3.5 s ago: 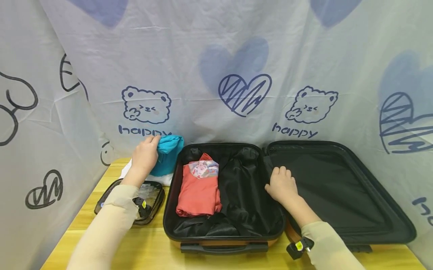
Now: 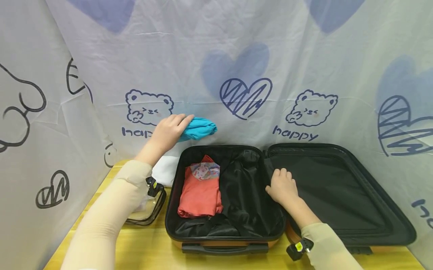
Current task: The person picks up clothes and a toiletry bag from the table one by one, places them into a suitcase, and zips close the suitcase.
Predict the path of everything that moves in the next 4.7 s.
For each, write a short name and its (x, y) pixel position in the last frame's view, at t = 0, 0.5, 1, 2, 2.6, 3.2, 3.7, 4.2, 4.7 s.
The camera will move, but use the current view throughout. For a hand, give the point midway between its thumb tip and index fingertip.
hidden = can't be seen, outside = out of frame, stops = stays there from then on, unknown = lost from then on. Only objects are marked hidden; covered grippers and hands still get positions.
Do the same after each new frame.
turquoise folded shirt: (192, 129) (212, 130) (218, 142) (209, 172) (205, 180) (205, 184) stops
left hand: (189, 121) (204, 122) (212, 132) (200, 163) (194, 176) (198, 189) (206, 198) (205, 197) (191, 187)

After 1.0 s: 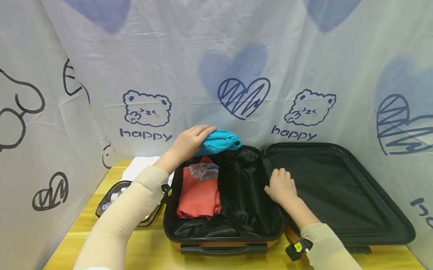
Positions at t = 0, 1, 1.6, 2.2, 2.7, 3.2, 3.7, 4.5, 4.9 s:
turquoise folded shirt: (216, 143) (207, 173) (204, 180) (204, 185) stops
left hand: (210, 131) (198, 163) (193, 176) (197, 190) (205, 198) (204, 198) (189, 188) (155, 157) (145, 154)

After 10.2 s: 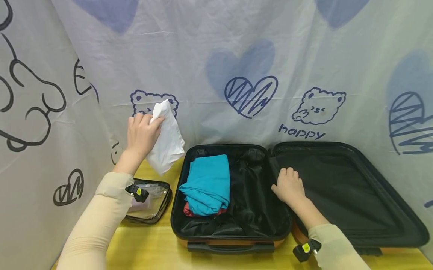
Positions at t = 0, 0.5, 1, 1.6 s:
white folded garment: (164, 138) (174, 134) (188, 141) (207, 160)
left hand: (164, 121) (174, 115) (188, 122) (211, 142)

